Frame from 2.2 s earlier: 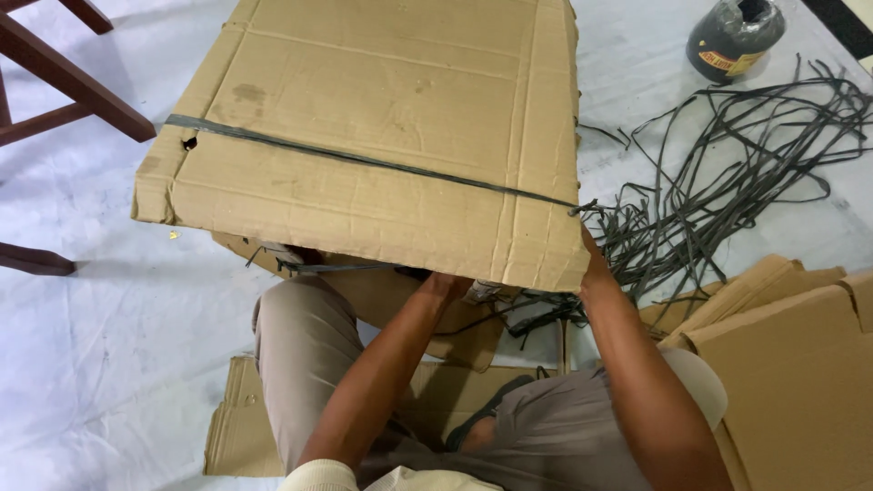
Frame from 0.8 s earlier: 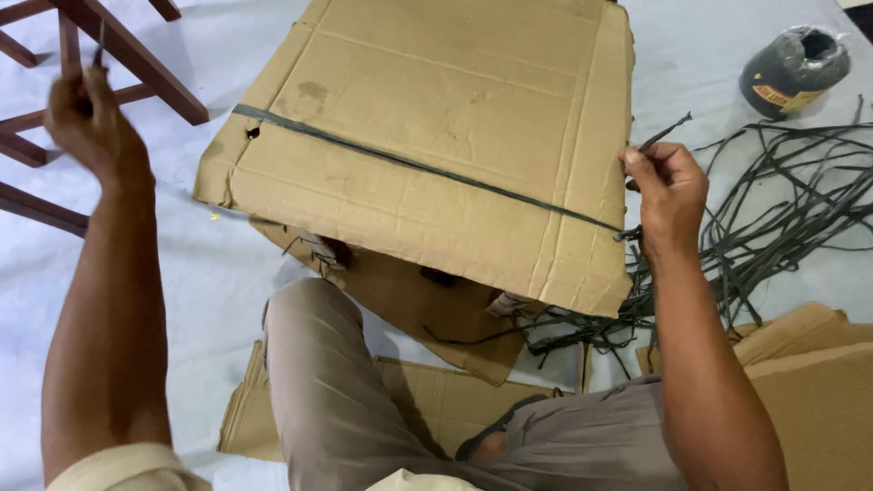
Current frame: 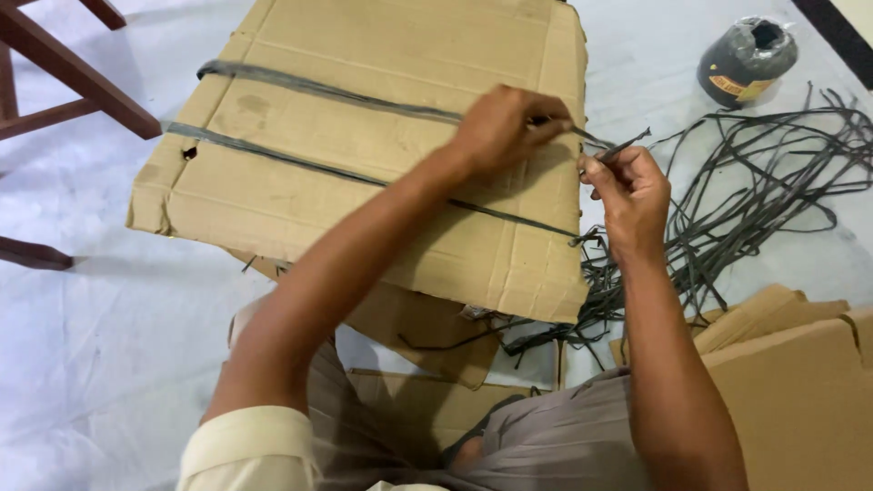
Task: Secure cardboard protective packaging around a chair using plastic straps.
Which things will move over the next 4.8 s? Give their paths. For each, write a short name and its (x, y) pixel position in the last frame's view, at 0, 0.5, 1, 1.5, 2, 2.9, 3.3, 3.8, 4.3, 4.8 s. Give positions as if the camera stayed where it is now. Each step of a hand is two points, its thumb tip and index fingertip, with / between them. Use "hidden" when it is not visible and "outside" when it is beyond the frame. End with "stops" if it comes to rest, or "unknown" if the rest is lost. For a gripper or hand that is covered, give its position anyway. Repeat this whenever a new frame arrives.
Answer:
left hand: (567, 126)/(568, 119) (585, 148)/(587, 141) (574, 145)/(568, 140) (577, 131)/(569, 130) (573, 160)/(578, 144) (593, 155)/(599, 143) (589, 145)/(579, 137) (581, 133)/(561, 131) (585, 162)/(585, 140) (580, 160)/(573, 150)
right hand: (590, 163)/(598, 162) (613, 149)/(609, 152) (633, 163)/(634, 165) (645, 149)/(633, 141) (596, 128)/(607, 113) (603, 143)/(594, 152) (601, 140)/(603, 153) (580, 166)/(586, 161) (571, 168)/(577, 166) (578, 166)/(582, 162)

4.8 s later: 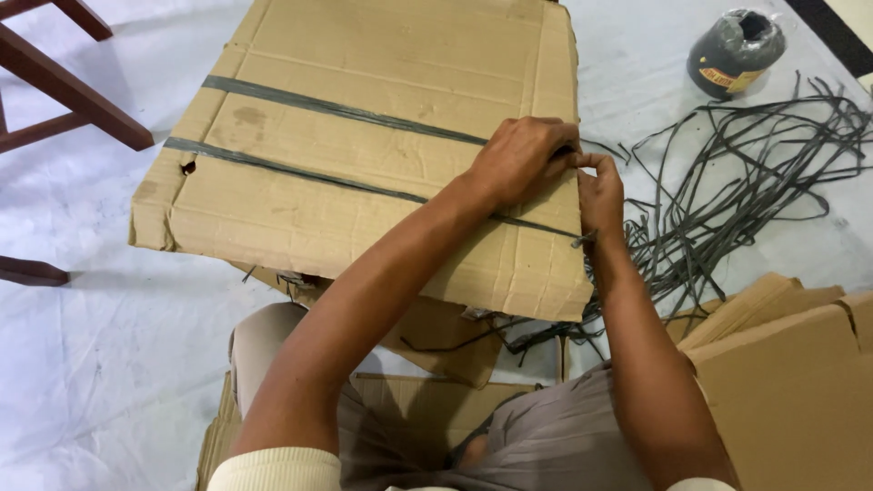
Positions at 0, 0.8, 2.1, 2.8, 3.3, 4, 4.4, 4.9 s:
right hand: (573, 164)/(576, 159) (583, 172)/(576, 162) (590, 161)/(592, 161) (579, 164)/(583, 156) (584, 167)/(576, 161) (587, 173)/(583, 166) (585, 187)/(577, 189) (580, 202)/(576, 201)

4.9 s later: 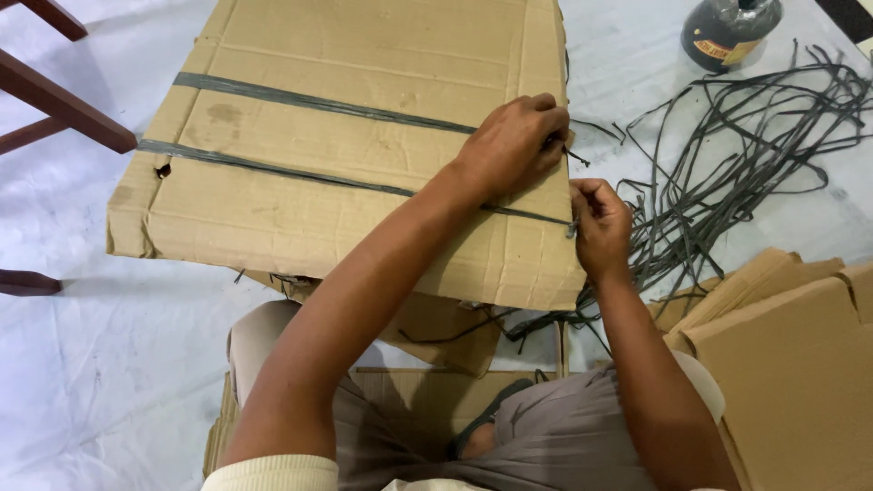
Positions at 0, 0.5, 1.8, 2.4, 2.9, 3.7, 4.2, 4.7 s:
dark gray plastic strap: (368, 112) (363, 110) (331, 138) stops
dark gray plastic strap: hidden hidden hidden (664, 282) (664, 292) (503, 309) (424, 339) (352, 301)
left hand: (559, 143)/(558, 136) (554, 148)/(568, 137) (493, 372)/(497, 341) (499, 373)/(497, 343) (497, 375)/(497, 348) (475, 315)/(477, 321) (427, 336)/(427, 326) (237, 280)/(247, 280)
right hand: (570, 190)/(566, 189) (579, 198)/(570, 189) (577, 311)/(589, 310) (634, 293)/(648, 283) (641, 296)/(638, 299) (473, 329)/(478, 318) (426, 348)/(429, 327) (366, 315)/(363, 316)

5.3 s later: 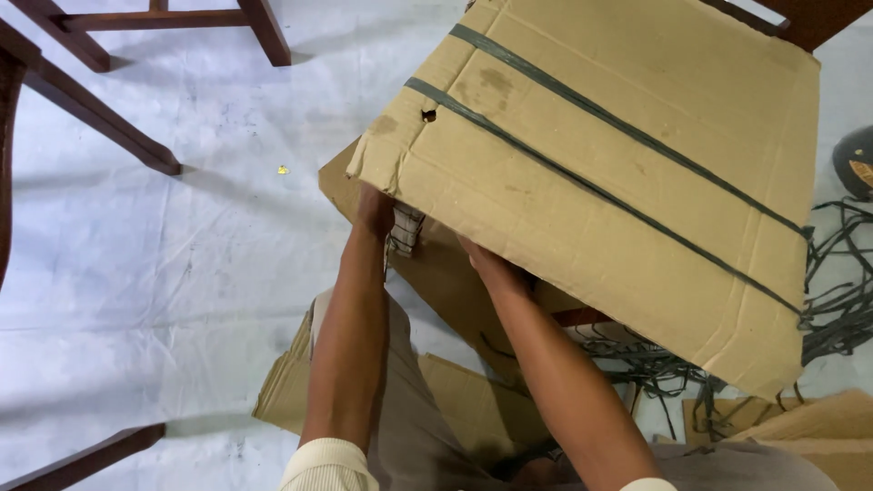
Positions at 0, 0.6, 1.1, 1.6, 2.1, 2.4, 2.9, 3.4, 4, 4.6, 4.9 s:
dark gray plastic strap: hidden hidden (501, 271) (468, 289) (537, 299) (439, 261) (476, 301) (559, 315) (472, 296) (469, 293) (457, 291)
left hand: (390, 162)/(389, 143) (384, 156)/(388, 140) (303, 182)/(325, 193) (527, 321)/(516, 327) (560, 322)/(548, 324) (475, 246)/(487, 248) (563, 308)/(571, 309) (556, 301)/(558, 311) (527, 273)/(522, 272) (531, 266)/(529, 260) (499, 262)/(499, 255)
right hand: (481, 216)/(485, 219) (466, 224)/(472, 216) (516, 296)/(511, 291) (606, 336)/(605, 318) (561, 350)/(560, 338) (594, 338)/(592, 324) (573, 335)/(576, 325) (584, 336)/(589, 319) (652, 333)/(659, 310) (659, 307)/(643, 291) (703, 295)/(691, 283)

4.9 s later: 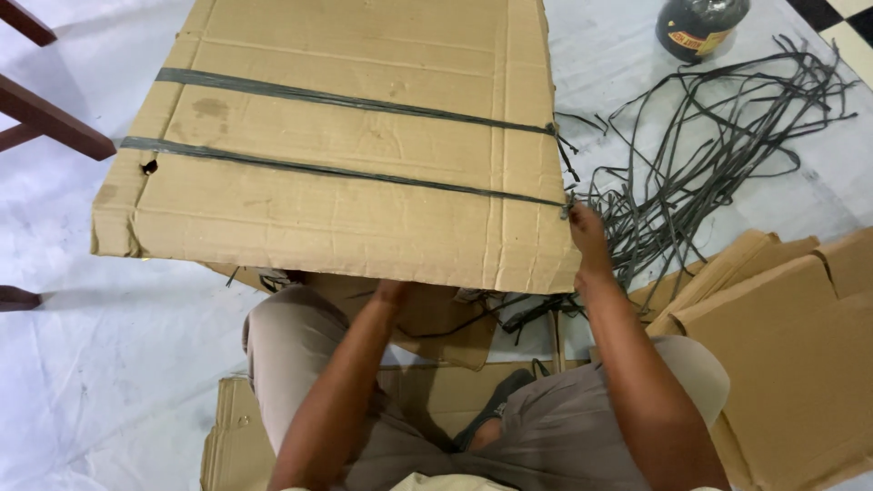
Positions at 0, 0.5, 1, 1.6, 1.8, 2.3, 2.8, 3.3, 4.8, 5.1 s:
dark gray plastic strap: (357, 295) (289, 299) (89, 258) (206, 7) (278, 36) (363, 57) (365, 59) (379, 43) stops
left hand: (400, 252)/(402, 245) (239, 257)/(253, 268) (67, 192)/(83, 187) outside (455, 36)/(454, 30) (532, 81)/(536, 73) (521, 83)/(528, 72) (256, 21)/(261, 10) (196, 26)/(208, 10) (331, 34)/(334, 24)
right hand: (556, 211)/(546, 204) (607, 150)/(625, 139) (559, 106)/(559, 101) (545, 106)/(545, 99) (556, 93)/(555, 92) (554, 81)/(551, 80) (550, 78)/(546, 82) (549, 79)/(546, 83) (577, 83)/(574, 88) (587, 79)/(583, 84)

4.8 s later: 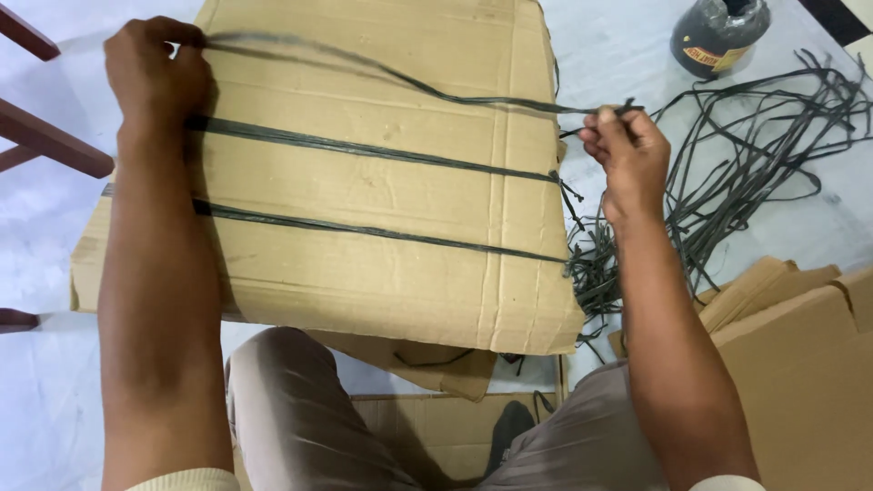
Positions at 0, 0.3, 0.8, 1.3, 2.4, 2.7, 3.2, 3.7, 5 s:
dark gray plastic strap: (389, 71) (382, 76) (373, 83) (379, 93) (376, 78) (377, 80) (374, 82) (376, 92) (372, 90)
left hand: (185, 56)/(197, 37) (329, 66)/(333, 53) (551, 117)/(554, 114) (556, 123)/(556, 121) (558, 109)/(554, 103) (559, 125)/(577, 100) (566, 108)/(562, 99) (560, 104)/(546, 98) (561, 123)/(554, 113)
right hand: (604, 114)/(600, 119) (614, 110)/(610, 115) (617, 115)/(611, 121) (588, 136)/(609, 132) (572, 116)/(573, 116) (583, 108)/(571, 125) (578, 105)/(575, 115) (568, 135)/(577, 124) (564, 138)/(561, 144)

